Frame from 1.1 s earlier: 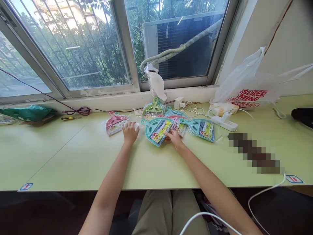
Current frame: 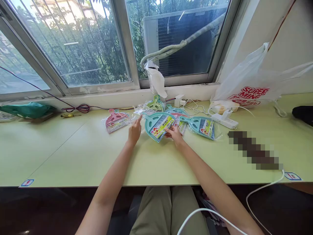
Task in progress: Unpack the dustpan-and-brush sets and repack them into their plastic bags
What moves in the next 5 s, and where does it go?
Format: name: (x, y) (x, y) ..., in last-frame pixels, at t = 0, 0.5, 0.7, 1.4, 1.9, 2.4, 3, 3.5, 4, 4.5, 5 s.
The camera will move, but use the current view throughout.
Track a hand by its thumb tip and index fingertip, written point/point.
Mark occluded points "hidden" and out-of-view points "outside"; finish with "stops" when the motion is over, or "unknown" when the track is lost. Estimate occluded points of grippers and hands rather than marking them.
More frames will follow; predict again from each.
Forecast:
teal dustpan-and-brush set: (158, 125) (160, 123) (159, 123) (162, 123) (162, 122) (162, 122) (162, 121) (164, 121) (161, 123) (164, 119) (163, 121)
clear plastic bag: (140, 114) (148, 108) (147, 109) (152, 110) (152, 109) (152, 109) (153, 110) (155, 109) (154, 112) (157, 112) (158, 114)
left hand: (139, 124)/(142, 116) (144, 122)/(138, 114) (135, 119)/(138, 118) (154, 125)/(156, 125) (154, 125)/(159, 127) (158, 127)/(157, 123) (159, 130)/(157, 123) (164, 131)/(163, 127) (157, 125)/(158, 125) (165, 131)/(169, 128) (162, 130)/(163, 128)
right hand: (164, 129)/(165, 127) (163, 128)/(165, 126) (163, 128)/(165, 127) (165, 127)/(166, 126) (166, 126)/(167, 125) (166, 126)/(168, 125) (172, 122)/(173, 119) (172, 122)/(174, 122) (169, 124)/(171, 123) (172, 123)/(173, 121) (173, 123)/(174, 122)

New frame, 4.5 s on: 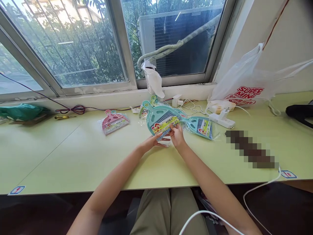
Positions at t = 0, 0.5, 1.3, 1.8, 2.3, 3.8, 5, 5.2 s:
teal dustpan-and-brush set: (161, 120) (161, 121) (162, 122) (151, 119) (156, 123) (161, 122) stops
clear plastic bag: (155, 113) (155, 115) (156, 115) (149, 118) (155, 122) (160, 122) stops
left hand: (162, 132)/(167, 129) (160, 131)/(161, 129) (160, 132)/(162, 130) (147, 126)/(148, 124) (149, 130)/(151, 130) (157, 138)/(158, 133) (153, 126)/(151, 126) (154, 126)/(152, 126)
right hand: (169, 124)/(171, 122) (171, 123)/(172, 122) (170, 123)/(171, 122) (178, 124)/(171, 116) (172, 120)/(171, 121) (173, 121)/(175, 114) (168, 124)/(173, 116) (165, 127)/(174, 116)

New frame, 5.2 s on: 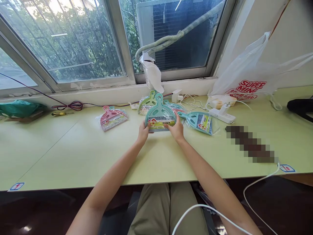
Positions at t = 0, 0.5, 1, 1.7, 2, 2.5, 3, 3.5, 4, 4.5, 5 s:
teal dustpan-and-brush set: (160, 117) (158, 116) (157, 120) (116, 119) (111, 119) (112, 115) stops
clear plastic bag: (160, 117) (158, 116) (157, 120) (116, 119) (111, 119) (112, 115) stops
left hand: (153, 122)/(151, 121) (153, 122)/(149, 123) (149, 122)/(147, 124) (108, 123)/(107, 123) (102, 125)/(102, 126) (104, 119)/(96, 116) (122, 121)/(119, 117) (115, 119)/(118, 119) (117, 118)/(117, 118) (117, 123)/(119, 124) (111, 124)/(113, 124)
right hand: (164, 123)/(173, 111) (166, 122)/(171, 110) (166, 123)/(169, 113) (163, 128)/(160, 126) (165, 129)/(159, 129) (163, 129)/(158, 129) (163, 129)/(158, 129) (163, 129)/(158, 130) (162, 130)/(157, 131) (126, 126)/(121, 121) (124, 122)/(119, 116)

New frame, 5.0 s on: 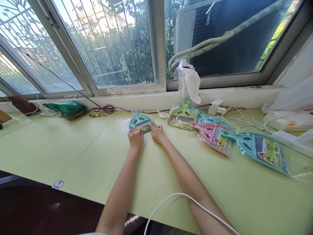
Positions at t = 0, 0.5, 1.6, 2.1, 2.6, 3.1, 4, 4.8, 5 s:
colorful paper label card: (223, 142) (223, 142) (223, 142) (223, 142) (223, 142) (223, 142) (223, 142) (207, 136) (203, 135)
left hand: (140, 132)/(142, 131) (137, 134)/(135, 128) (148, 134)/(148, 127) (148, 134)/(147, 127) (143, 133)/(141, 127) (142, 132)/(141, 126) (146, 133)/(147, 126) (149, 133)/(152, 129) (162, 136)/(163, 131)
right hand: (153, 132)/(149, 124) (155, 131)/(152, 122) (152, 131)/(148, 126) (151, 132)/(149, 125) (155, 131)/(153, 122) (155, 131)/(151, 124) (152, 132)/(148, 131) (204, 141)/(201, 133) (209, 140)/(202, 132)

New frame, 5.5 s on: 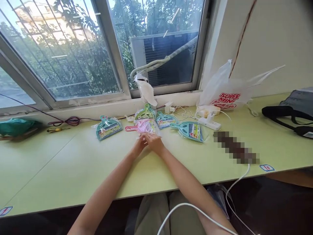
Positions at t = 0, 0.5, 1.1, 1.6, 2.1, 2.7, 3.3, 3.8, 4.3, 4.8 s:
pink dustpan: (144, 128) (140, 128) (146, 130) (145, 131) (146, 132) (145, 138) (161, 127) (154, 131) (136, 130) (143, 132)
pink hand brush: (143, 127) (141, 128) (146, 130) (146, 132) (146, 132) (145, 136) (161, 126) (154, 130) (137, 131) (146, 128)
colorful paper label card: (151, 129) (147, 129) (153, 133) (155, 135) (154, 134) (151, 136) (167, 128) (159, 133) (160, 134) (170, 136)
clear plastic bag: (145, 128) (141, 129) (147, 131) (146, 133) (145, 134) (140, 140) (110, 130) (99, 138) (106, 139) (106, 139)
left hand: (145, 134)/(149, 133) (135, 131)/(139, 131) (136, 135)/(142, 132) (135, 134)/(141, 132) (132, 131)/(139, 134) (133, 133)/(135, 133) (100, 137)/(102, 135) (118, 130)/(113, 126) (129, 131)/(131, 130) (141, 138)/(139, 131)
right hand: (145, 139)/(140, 133) (150, 136)/(149, 133) (157, 129)/(156, 132) (155, 130)/(156, 131) (154, 130)/(156, 127) (153, 131)/(152, 129) (170, 125)/(170, 124) (162, 130)/(163, 129) (161, 131)/(161, 129) (145, 135)/(146, 126)

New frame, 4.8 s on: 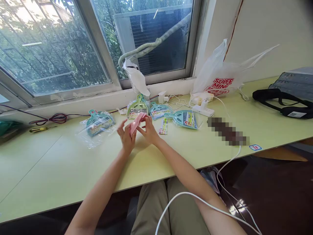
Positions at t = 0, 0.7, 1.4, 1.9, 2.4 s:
pink hand brush: (139, 119) (140, 123) (139, 122) (140, 123) (148, 123)
left hand: (134, 130)/(131, 123) (139, 137)/(134, 125) (136, 134)/(133, 125) (134, 131)/(132, 123) unknown
right hand: (138, 127)/(139, 117) (135, 130)/(138, 121) (137, 128)/(139, 121) (138, 127)/(140, 123) (144, 118)/(143, 122)

